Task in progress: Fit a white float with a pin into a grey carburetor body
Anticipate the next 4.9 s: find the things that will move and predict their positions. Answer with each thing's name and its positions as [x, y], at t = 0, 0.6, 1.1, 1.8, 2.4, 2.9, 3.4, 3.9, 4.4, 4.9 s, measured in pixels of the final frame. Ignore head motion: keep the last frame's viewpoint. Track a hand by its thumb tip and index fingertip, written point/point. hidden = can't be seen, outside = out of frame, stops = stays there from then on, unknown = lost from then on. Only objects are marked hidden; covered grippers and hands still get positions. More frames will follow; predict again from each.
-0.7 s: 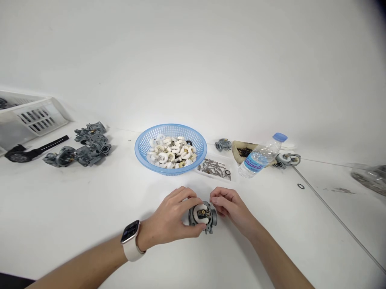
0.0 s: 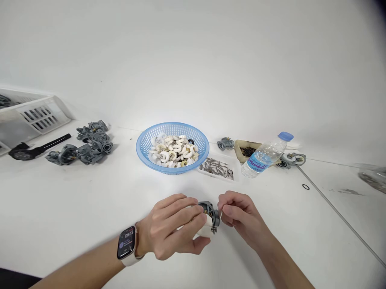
white plastic float: [205, 226] [189, 195] [191, 196] [208, 235] [209, 236] [209, 236] [206, 229] [208, 232] [201, 210] [203, 214]
thin metal pin: [221, 214] [220, 198] [224, 193] [220, 218] [218, 226] [216, 227] [215, 226] [217, 220] [221, 205] [213, 206]
left hand: [207, 237]/[209, 225] [188, 187]/[193, 204] [188, 182]/[196, 198] [208, 244]/[211, 225] [211, 249]/[214, 221] [210, 246]/[214, 219] [209, 238]/[212, 214] [210, 243]/[215, 219] [204, 217]/[205, 201] [205, 223]/[206, 208]
right hand: [223, 205]/[221, 212] [221, 191]/[222, 198] [225, 187]/[226, 194] [219, 211]/[220, 220] [216, 219]/[219, 226] [214, 222]/[218, 230] [213, 219]/[217, 228] [215, 210]/[218, 220] [222, 195]/[223, 204] [212, 199]/[215, 208]

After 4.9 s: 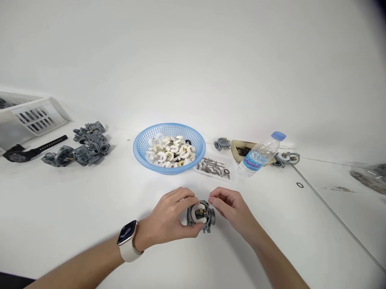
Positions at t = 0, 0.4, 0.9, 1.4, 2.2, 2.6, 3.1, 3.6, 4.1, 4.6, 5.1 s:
white plastic float: [198, 213] [199, 213] [198, 210] [193, 194] stops
left hand: [201, 221]/[202, 206] [200, 220]/[202, 206] [200, 218]/[202, 201] [196, 197]/[196, 191] stops
right hand: [208, 197]/[211, 207] [208, 197]/[211, 206] [207, 198]/[210, 206] [207, 201]/[209, 208] [207, 204]/[210, 209] [207, 204]/[209, 209] [208, 204]/[210, 208] [216, 220]/[208, 208] [213, 220]/[205, 213] stops

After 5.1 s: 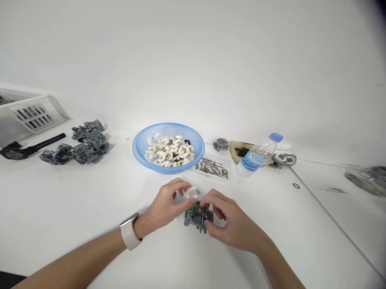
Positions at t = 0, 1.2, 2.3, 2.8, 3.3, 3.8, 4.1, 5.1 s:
white plastic float: [192, 193] [193, 194] [193, 195] [194, 205] [196, 210] stops
thin metal pin: hidden [205, 209] [206, 208] [204, 203] [209, 196] [207, 201] [206, 202] [205, 204]
left hand: [196, 198]/[194, 189] [195, 198]/[194, 190] [196, 200]/[195, 192] [196, 210]/[199, 200] [199, 218]/[200, 205] stops
right hand: [212, 221]/[201, 212] [206, 203]/[206, 211] [206, 202]/[206, 207] [206, 198]/[207, 204] [208, 190]/[209, 195] [208, 196]/[208, 201] [206, 196]/[208, 203] [204, 197]/[207, 204]

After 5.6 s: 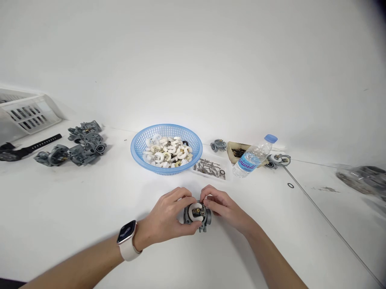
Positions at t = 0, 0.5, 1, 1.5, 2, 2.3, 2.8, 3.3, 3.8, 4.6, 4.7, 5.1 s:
right hand: [202, 199]/[202, 203] [203, 200]/[204, 204] [205, 199]/[205, 206] [205, 200]/[207, 209] [205, 199]/[208, 210] [205, 198]/[207, 209] [205, 199]/[208, 211] [212, 224]/[206, 211] [209, 220]/[206, 212] stops

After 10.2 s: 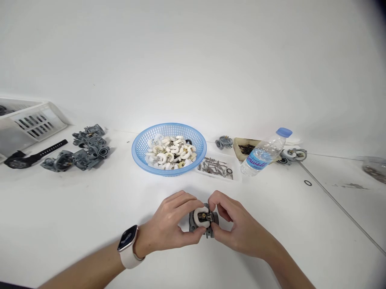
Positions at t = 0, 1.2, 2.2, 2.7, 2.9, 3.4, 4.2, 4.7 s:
left hand: [202, 224]/[207, 209] [202, 224]/[207, 209] [202, 224]/[207, 211] [202, 224]/[207, 211] [202, 223]/[207, 210] [202, 224]/[207, 210] [201, 227]/[207, 208] [202, 232]/[206, 210]

